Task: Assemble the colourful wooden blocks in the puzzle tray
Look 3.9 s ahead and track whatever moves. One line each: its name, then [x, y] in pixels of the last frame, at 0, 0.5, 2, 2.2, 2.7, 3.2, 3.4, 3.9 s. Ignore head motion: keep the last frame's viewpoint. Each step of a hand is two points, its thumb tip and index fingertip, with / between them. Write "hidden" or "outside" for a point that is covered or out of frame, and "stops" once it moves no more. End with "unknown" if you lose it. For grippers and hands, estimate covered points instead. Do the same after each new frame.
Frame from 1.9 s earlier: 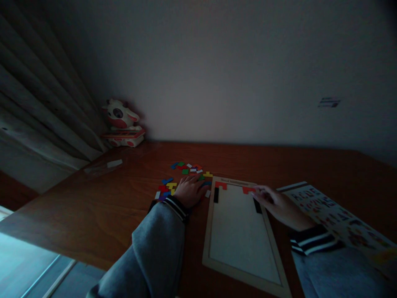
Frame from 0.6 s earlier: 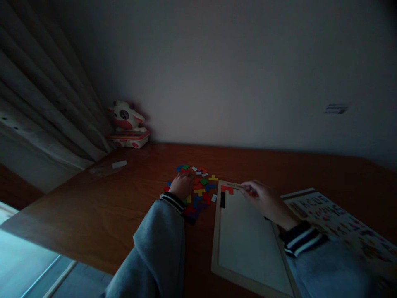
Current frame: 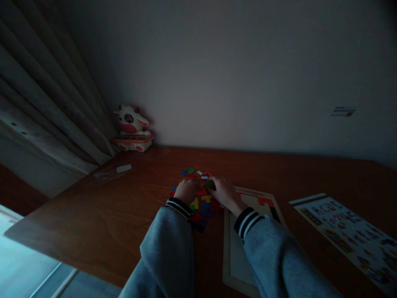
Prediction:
green wooden block: [210, 185] [255, 192] [250, 199] stops
left hand: [197, 186]/[201, 188] [205, 185]/[205, 180] [248, 208]/[251, 203] [249, 207]/[251, 202] [247, 207]/[249, 201] [224, 187]/[227, 182] [219, 189]/[220, 185] [194, 232]/[183, 200]
right hand: [208, 188]/[207, 182] [256, 193]/[251, 192] [260, 206]/[253, 201] [259, 206]/[253, 200] [268, 205]/[259, 197] [273, 198]/[263, 195] [272, 198]/[264, 194] [269, 201]/[264, 193]

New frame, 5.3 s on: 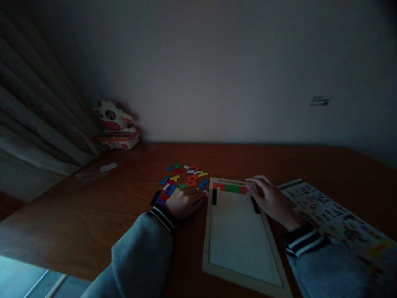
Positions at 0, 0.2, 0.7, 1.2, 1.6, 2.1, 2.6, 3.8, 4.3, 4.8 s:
red wooden block: hidden hidden [219, 199] [247, 183] [247, 197] [249, 202] [247, 198] [248, 193] stops
left hand: [202, 199]/[207, 197] [202, 196]/[207, 195] [213, 208]/[220, 207] [210, 202]/[219, 201] [208, 201]/[215, 202] [208, 202]/[215, 203] [209, 202]/[216, 204] [170, 183]/[166, 184] unknown
right hand: [248, 186]/[245, 182] [248, 186]/[245, 182] [224, 201]/[220, 195] [249, 184]/[247, 178] [247, 197]/[241, 198] [242, 205]/[245, 197] [245, 202]/[243, 197] [245, 195]/[243, 189] stops

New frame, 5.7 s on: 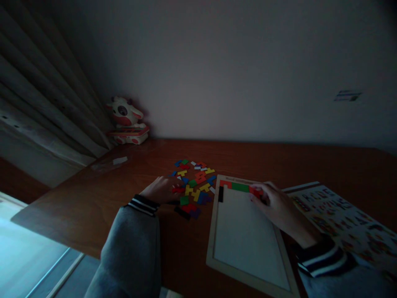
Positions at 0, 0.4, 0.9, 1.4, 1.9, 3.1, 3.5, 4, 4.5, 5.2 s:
red wooden block: [178, 190] [179, 192] [182, 185] [230, 188] stops
left hand: [182, 193]/[184, 187] [183, 196]/[187, 187] [187, 186]/[191, 183] [232, 194]/[234, 195] [228, 189]/[230, 183] [236, 206]/[232, 193] [233, 202]/[232, 193] [233, 202]/[233, 193] [231, 202]/[233, 192] [225, 191]/[223, 190]
right hand: [252, 194]/[251, 188] [252, 194]/[251, 189] [252, 194]/[250, 188] [258, 188]/[256, 182] [256, 188]/[255, 184] [255, 189]/[252, 185] [252, 192]/[251, 186] [249, 195]/[251, 187] [249, 194]/[250, 188] [264, 187]/[258, 184]

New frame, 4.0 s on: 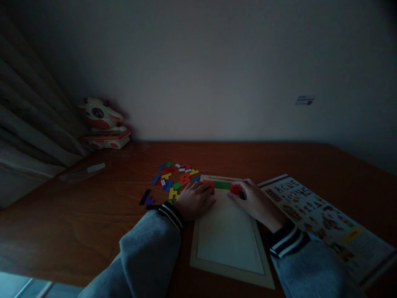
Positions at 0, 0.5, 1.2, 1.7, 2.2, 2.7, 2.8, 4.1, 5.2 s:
left hand: [215, 201]/[215, 192] [214, 201]/[215, 191] [208, 191]/[207, 190] [209, 193]/[206, 189] [211, 196]/[211, 192] [199, 185]/[200, 181] [191, 180]/[192, 177] [188, 184]/[188, 182] [193, 188]/[194, 187]
right hand: [231, 192]/[232, 185] [230, 191]/[232, 186] [243, 184]/[238, 181] [242, 186]/[237, 182] [235, 188]/[236, 182] [240, 184]/[238, 183] stops

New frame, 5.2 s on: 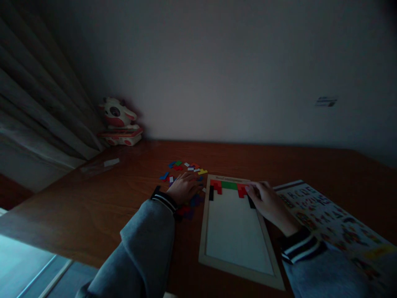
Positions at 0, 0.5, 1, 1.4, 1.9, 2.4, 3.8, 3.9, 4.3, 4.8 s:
blue wooden block: [200, 179] [200, 179] [198, 184] [195, 182] [192, 188] [186, 194] stops
left hand: [201, 187]/[202, 186] [198, 186]/[203, 184] [198, 185]/[201, 182] [199, 186]/[199, 176] [198, 184]/[198, 179] [193, 193]/[189, 189] stops
right hand: [249, 187]/[248, 187] [249, 187]/[247, 187] [247, 187]/[247, 188] [248, 187]/[249, 187] [256, 190]/[257, 187] [256, 206]/[255, 201] [258, 203]/[258, 197] stops

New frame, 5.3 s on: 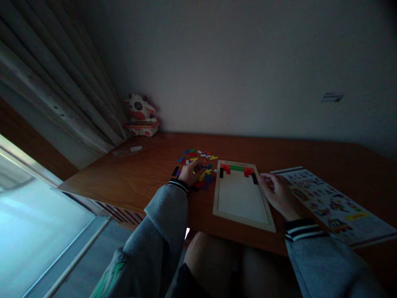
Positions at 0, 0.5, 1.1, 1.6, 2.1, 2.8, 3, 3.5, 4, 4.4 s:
blue wooden block: [202, 167] [203, 168] [218, 166] [235, 164] [240, 164] [229, 170] [227, 172] [229, 170] [230, 173] [240, 165]
left hand: [205, 169]/[204, 165] [205, 170]/[205, 167] [216, 165]/[214, 167] [223, 165]/[224, 164] [218, 170]/[222, 169] [224, 177]/[227, 166] [225, 180]/[228, 168] [224, 173]/[226, 172] [225, 174]/[225, 175] [222, 172]/[225, 168]
right hand: [260, 179]/[260, 177] [260, 179]/[260, 176] [242, 169]/[241, 164] [238, 167]/[237, 168] [244, 165]/[241, 163] [233, 171]/[231, 167] [232, 172]/[228, 169] [233, 172]/[228, 170] [231, 174]/[229, 172] [239, 167]/[238, 165]

